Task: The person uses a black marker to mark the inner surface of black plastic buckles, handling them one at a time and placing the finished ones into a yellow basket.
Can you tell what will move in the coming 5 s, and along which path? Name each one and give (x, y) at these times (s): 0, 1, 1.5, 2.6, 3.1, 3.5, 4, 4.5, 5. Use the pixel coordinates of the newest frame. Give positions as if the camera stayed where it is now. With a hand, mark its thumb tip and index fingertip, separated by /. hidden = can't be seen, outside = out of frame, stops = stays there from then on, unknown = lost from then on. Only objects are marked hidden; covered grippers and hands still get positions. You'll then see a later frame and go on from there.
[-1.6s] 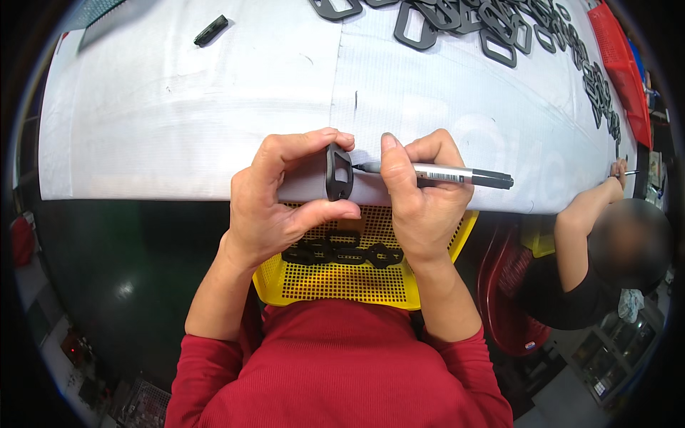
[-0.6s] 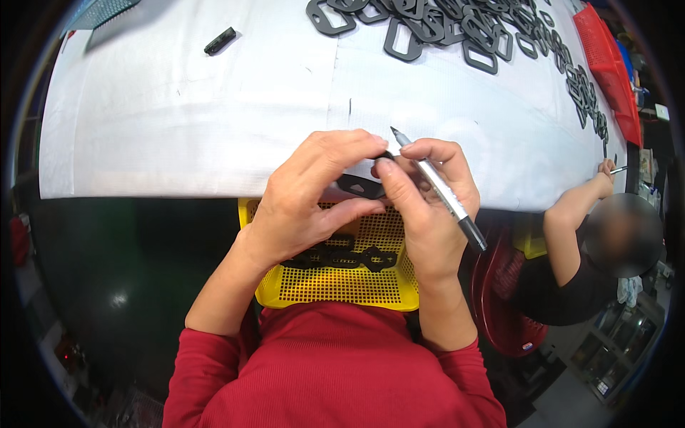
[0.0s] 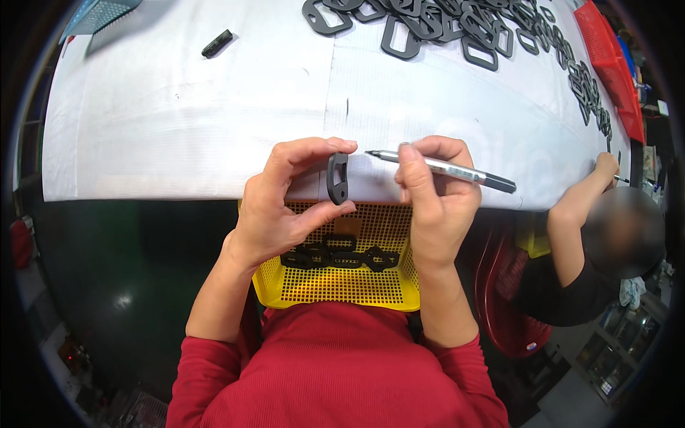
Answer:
black marker with silver barrel: (441, 168) (421, 178) (423, 201) (423, 185) (420, 187) (418, 189) (442, 187) (442, 65) (447, 148)
black plastic buckle: (338, 178) (346, 195) (351, 205) (335, 194) (336, 204) (338, 205) (336, 203) hidden hidden
right hand: (405, 150)/(408, 150) (377, 154)/(393, 176) (376, 206)/(381, 184) (380, 162)/(396, 187) unknown

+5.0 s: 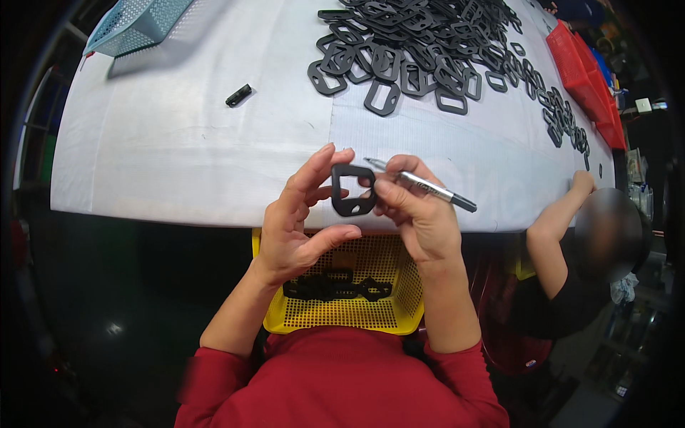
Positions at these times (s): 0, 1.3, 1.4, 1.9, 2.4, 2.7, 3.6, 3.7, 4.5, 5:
black marker with silver barrel: (422, 183) (405, 208) (405, 208) (417, 201) (413, 189) (406, 194) (401, 212) (401, 212) (433, 215) (434, 204)
black plastic buckle: (353, 189) (341, 219) (341, 221) (341, 212) (361, 189) (332, 196) (335, 222) (334, 222) (359, 211) (339, 209)
right hand: (385, 182)/(390, 165) (366, 194)/(381, 211) (365, 194)/(381, 211) (380, 196)/(383, 185) (384, 178)/(378, 167) (381, 174)/(365, 168) (357, 200)/(372, 215) (356, 201)/(373, 217) (380, 204)/(396, 192) (399, 183)/(397, 178)

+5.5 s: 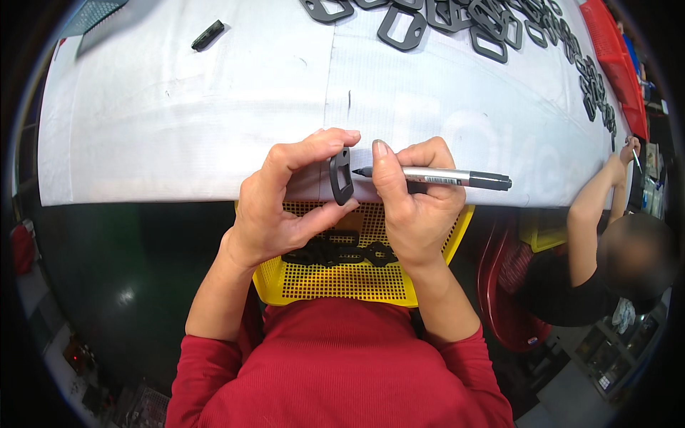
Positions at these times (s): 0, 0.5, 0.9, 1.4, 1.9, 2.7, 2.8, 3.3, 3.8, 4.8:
black marker with silver barrel: (433, 175) (429, 172) (441, 177) (470, 164) (457, 168) (429, 170) (428, 169) (449, 174) (414, 57) (474, 161)
black plastic buckle: (341, 175) (343, 177) (344, 175) (376, 173) (335, 175) (339, 173) (340, 173) (340, 174) hidden hidden
black plastic buckle: (401, 28) (401, 28) (401, 28) (401, 28) (401, 28) (401, 28) (401, 28) (401, 28) (402, 29) (320, 176)
left hand: (343, 202)/(334, 149) (355, 203)/(335, 147) (349, 202)/(342, 134) (359, 248)/(346, 109) (352, 208)/(324, 139) (357, 207)/(327, 141) (358, 208)/(328, 143) (354, 219)/(330, 145) (330, 218)/(344, 191) (336, 209)/(317, 130)
right hand: (376, 149)/(395, 172) (372, 147)/(389, 168) (386, 157)/(398, 162) (415, 158)/(420, 137) (413, 143)/(416, 144) (373, 143)/(392, 166) (373, 142)/(392, 165) (405, 141)/(418, 156) (387, 43)/(412, 21) (442, 129)/(425, 124)

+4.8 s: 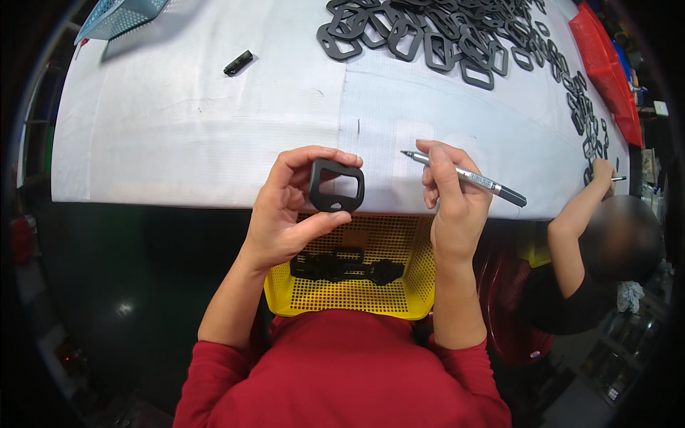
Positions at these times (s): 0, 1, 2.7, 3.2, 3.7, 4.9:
black marker with silver barrel: (464, 174) (431, 182) (435, 174) (435, 183) (423, 184) (438, 191)
black plastic buckle: (336, 186) (356, 190) (365, 189) (346, 190) (347, 191) (360, 190)
left hand: (348, 216)/(334, 149) (363, 216)/(360, 154) (376, 227)/(358, 129) (357, 215)/(348, 154) (357, 214)/(349, 155) (380, 226)/(365, 146)
right hand: (436, 149)/(423, 145) (391, 162)/(404, 183) (396, 160)/(400, 144) (395, 161)/(407, 178) (383, 163)/(398, 184) (409, 166)/(398, 155)

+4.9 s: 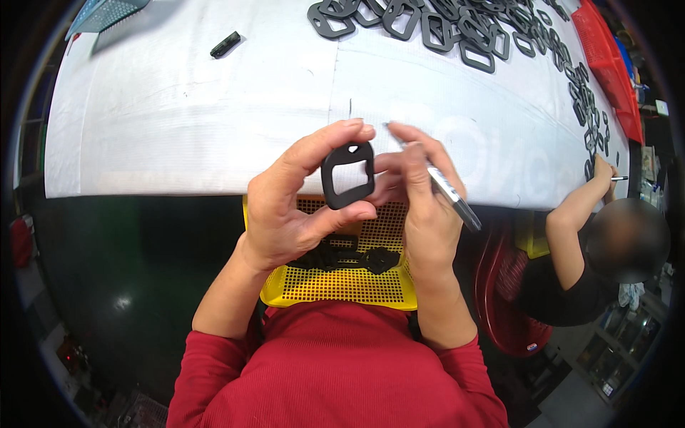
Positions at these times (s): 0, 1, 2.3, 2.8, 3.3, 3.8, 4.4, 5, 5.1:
black marker with silver barrel: (435, 177) (418, 181) (454, 165) (420, 180) (419, 179) (475, 163) (473, 116) (443, 179) (446, 180)
black plastic buckle: (349, 174) (341, 188) (340, 169) (339, 182) (340, 183) (343, 199) hidden hidden hidden
black plastic buckle: (477, 57) (477, 57) (477, 57) (477, 57) (477, 57) (477, 57) (454, 86) (337, 166) (340, 178)
left hand: (372, 213)/(354, 127) (353, 215)/(339, 159) (359, 208)/(335, 126) (352, 212)/(334, 154) (355, 215)/(337, 156) (347, 239)/(341, 172) (339, 190)/(345, 154) (348, 191)/(338, 128) (349, 204)/(341, 143)
right hand: (402, 149)/(391, 138) (380, 156)/(399, 179) (433, 137)/(421, 119) (381, 154)/(396, 177) (381, 154)/(396, 176) (469, 138)/(465, 133) (458, 103)/(459, 91) (411, 167)/(402, 142) (410, 164)/(406, 145)

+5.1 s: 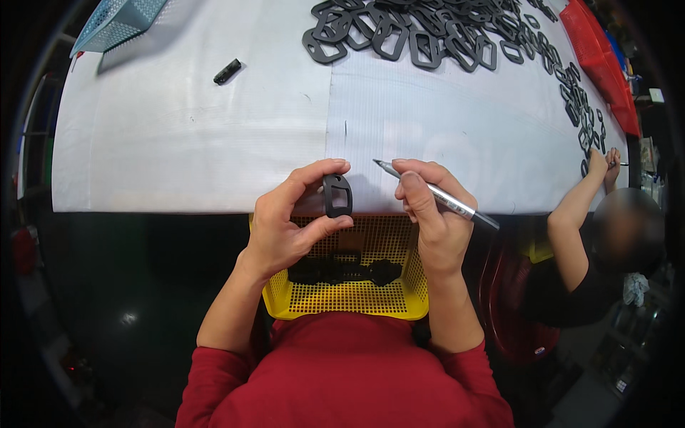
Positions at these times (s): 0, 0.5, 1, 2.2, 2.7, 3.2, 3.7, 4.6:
black marker with silver barrel: (437, 193) (419, 199) (418, 198) (417, 181) (408, 189) (435, 183) (444, 197) (441, 182)
black plastic buckle: (338, 196) (340, 196) (340, 197) (350, 192) (355, 220) (360, 240) (363, 256) (337, 189)
left hand: (348, 219)/(338, 163) (353, 221)/(330, 168) (351, 224)/(331, 171) (366, 238)/(344, 141) (320, 159)/(331, 133) (359, 275)/(360, 265) (360, 254)/(364, 244) (344, 209)/(330, 155)
right hand: (402, 180)/(397, 162) (384, 174)/(401, 194) (381, 173)/(398, 193) (384, 175)/(387, 152) (382, 161)/(372, 147) (409, 156)/(402, 143) (404, 186)/(406, 165) (420, 159)/(410, 146)

